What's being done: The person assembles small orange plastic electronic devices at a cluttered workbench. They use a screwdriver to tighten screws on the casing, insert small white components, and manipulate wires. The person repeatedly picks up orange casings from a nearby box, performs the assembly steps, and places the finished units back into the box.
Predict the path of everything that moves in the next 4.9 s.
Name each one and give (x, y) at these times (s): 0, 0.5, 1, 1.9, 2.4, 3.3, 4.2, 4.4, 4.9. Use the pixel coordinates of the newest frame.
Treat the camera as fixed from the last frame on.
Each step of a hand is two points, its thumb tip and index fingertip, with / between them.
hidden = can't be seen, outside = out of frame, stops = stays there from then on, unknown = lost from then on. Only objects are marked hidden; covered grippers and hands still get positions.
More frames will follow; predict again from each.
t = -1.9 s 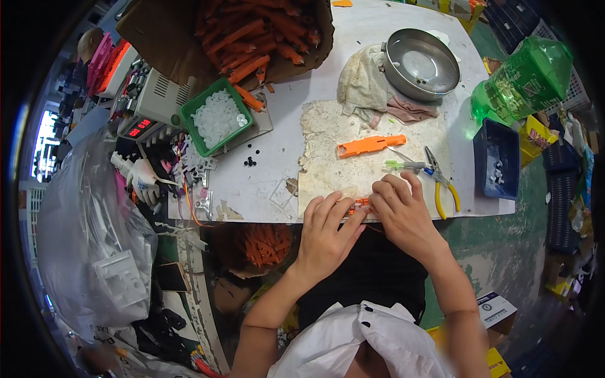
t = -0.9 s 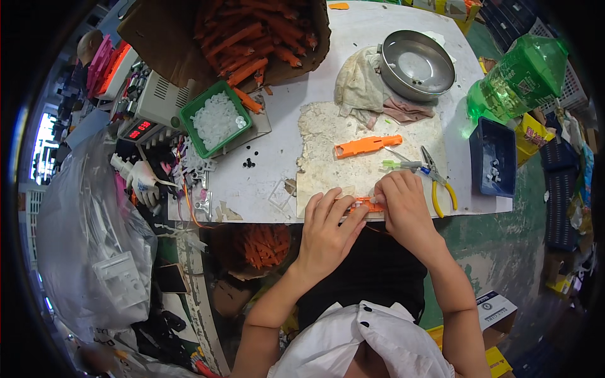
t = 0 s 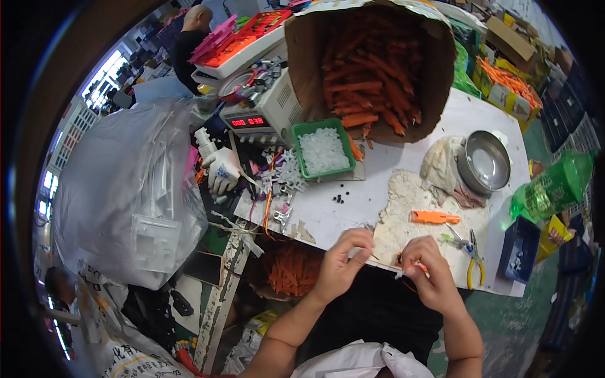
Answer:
thin metal pin: (374, 257) (320, 234) (338, 233) (381, 231) hidden hidden hidden hidden hidden
left hand: (371, 251)/(370, 250) (314, 233)/(315, 230) (326, 228)/(324, 228) (338, 219)/(332, 208) (319, 151)/(319, 137) (337, 164)/(338, 152) (321, 157)/(325, 148) (326, 169)/(335, 156) (316, 170)/(324, 148)
right hand: (403, 270)/(408, 267) (331, 136)/(328, 127) (356, 157)/(355, 150) (384, 232)/(386, 227) (420, 248)/(425, 243) unknown

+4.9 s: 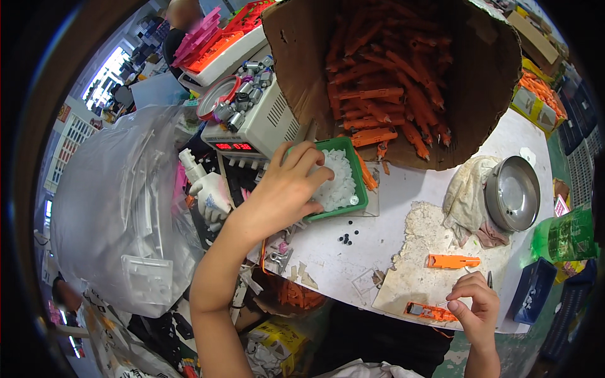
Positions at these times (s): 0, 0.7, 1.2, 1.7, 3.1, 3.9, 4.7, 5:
left hand: (317, 203)/(327, 179) (315, 190)/(327, 163) (305, 189)/(305, 174) (301, 182)/(304, 173) (305, 166)/(305, 161) (324, 170)/(319, 164) (427, 351)/(432, 352) (427, 353)/(435, 349)
right hand: (443, 306)/(448, 299) (436, 307)/(442, 300) (438, 306)/(444, 300) (437, 306)/(443, 300) (435, 308)/(441, 301) (442, 310)/(447, 305) (434, 360)/(447, 364) (433, 363)/(444, 366)

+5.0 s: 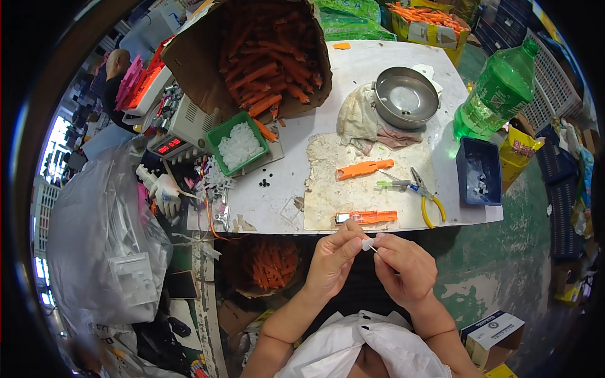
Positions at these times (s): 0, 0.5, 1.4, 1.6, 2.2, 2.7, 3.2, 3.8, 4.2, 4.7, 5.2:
small white plastic gear: (367, 244) (367, 251) (362, 256) (366, 248) hidden hidden hidden hidden hidden hidden hidden
grey component with green tip: (394, 183) (394, 183) (394, 183) (394, 183) (394, 183) (394, 183) (394, 183) (397, 185) (395, 218) (384, 222) (377, 219)
left hand: (360, 244)/(369, 240) (362, 250)/(370, 242) (358, 254)/(366, 249) (355, 241)/(362, 233) (363, 251)/(366, 231) (367, 251)/(371, 231) (364, 251)/(372, 232) (345, 243)/(340, 218) (362, 250)/(365, 226) unknown
right hand: (374, 254)/(381, 250) (364, 261)/(374, 254) (367, 260)/(371, 251) (373, 247)/(375, 242) (378, 223)/(376, 216) (380, 228)/(375, 213) (384, 234)/(374, 216) (415, 192)/(416, 181) (412, 223)/(411, 216) (404, 229)/(405, 219) (395, 233)/(394, 216)

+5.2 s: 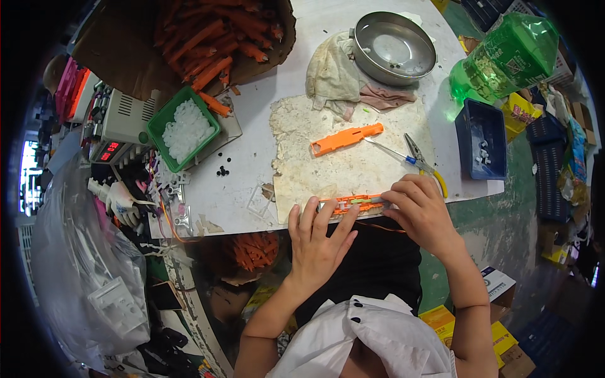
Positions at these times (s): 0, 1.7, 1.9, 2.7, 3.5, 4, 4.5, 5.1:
orange casing body with motor: (357, 205) (345, 213) (343, 210) (355, 211) (373, 232) (393, 253) (381, 235) (380, 237)
orange casing cover: (346, 139) (344, 206) (343, 205) (356, 208) (372, 227) (392, 251) (377, 231) (375, 233)
left hand: (352, 234)/(355, 209) (324, 224)/(317, 201) (327, 219)/(325, 202) (326, 226)/(329, 210) (344, 237)/(347, 222) (386, 273)/(387, 245) (372, 247)/(387, 243) (369, 249)/(386, 248)
right hand: (390, 214)/(388, 196) (366, 217)/(360, 197) (363, 214)/(355, 195) (386, 205)/(398, 199) (406, 233)/(391, 220) (407, 225)/(386, 227) (431, 216)/(420, 217) (403, 198)/(394, 201)

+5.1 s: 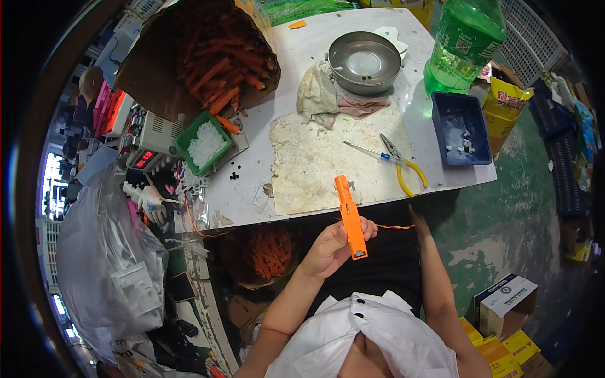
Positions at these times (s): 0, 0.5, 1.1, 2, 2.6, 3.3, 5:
orange casing body with motor: (352, 219) (355, 206) (335, 194) (384, 105) (384, 105) (385, 104) hidden
orange casing cover: (350, 217) (353, 207) (334, 195) (384, 105) (384, 105) (385, 104) hidden
yellow power connector on orange wire: hidden (438, 234) (369, 226) hidden hidden hidden hidden
left hand: (343, 230)/(365, 233) (358, 215)/(367, 209) (345, 205)/(344, 190) (330, 172)/(325, 164) (331, 173)/(332, 170) (334, 172)/(334, 165) (316, 142)/(313, 132)
right hand: (409, 205)/(402, 209) (414, 238)/(426, 221) (345, 228)/(361, 214) (383, 128)/(396, 138) (381, 129)/(394, 139) (381, 128)/(393, 137) outside

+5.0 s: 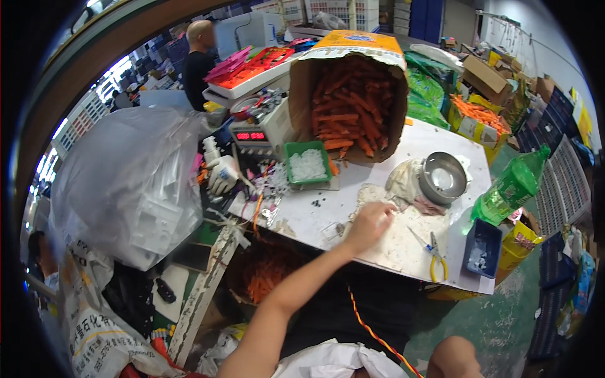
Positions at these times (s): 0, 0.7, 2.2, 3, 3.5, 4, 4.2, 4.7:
yellow power connector on orange wire: hidden (437, 265) (411, 252) (403, 265) (425, 326) (423, 339) (427, 331) (418, 325)
assembled orange plastic device: (338, 144) (375, 156) (405, 217) (401, 227) (367, 225) (371, 240) (371, 245) (375, 252)
left hand: (393, 215)/(394, 207) (369, 162)/(375, 153) (411, 235)/(409, 217) (405, 243)/(401, 222) (359, 234)/(375, 223) (362, 251)/(377, 240) (365, 254)/(378, 243) (374, 265)/(379, 247)

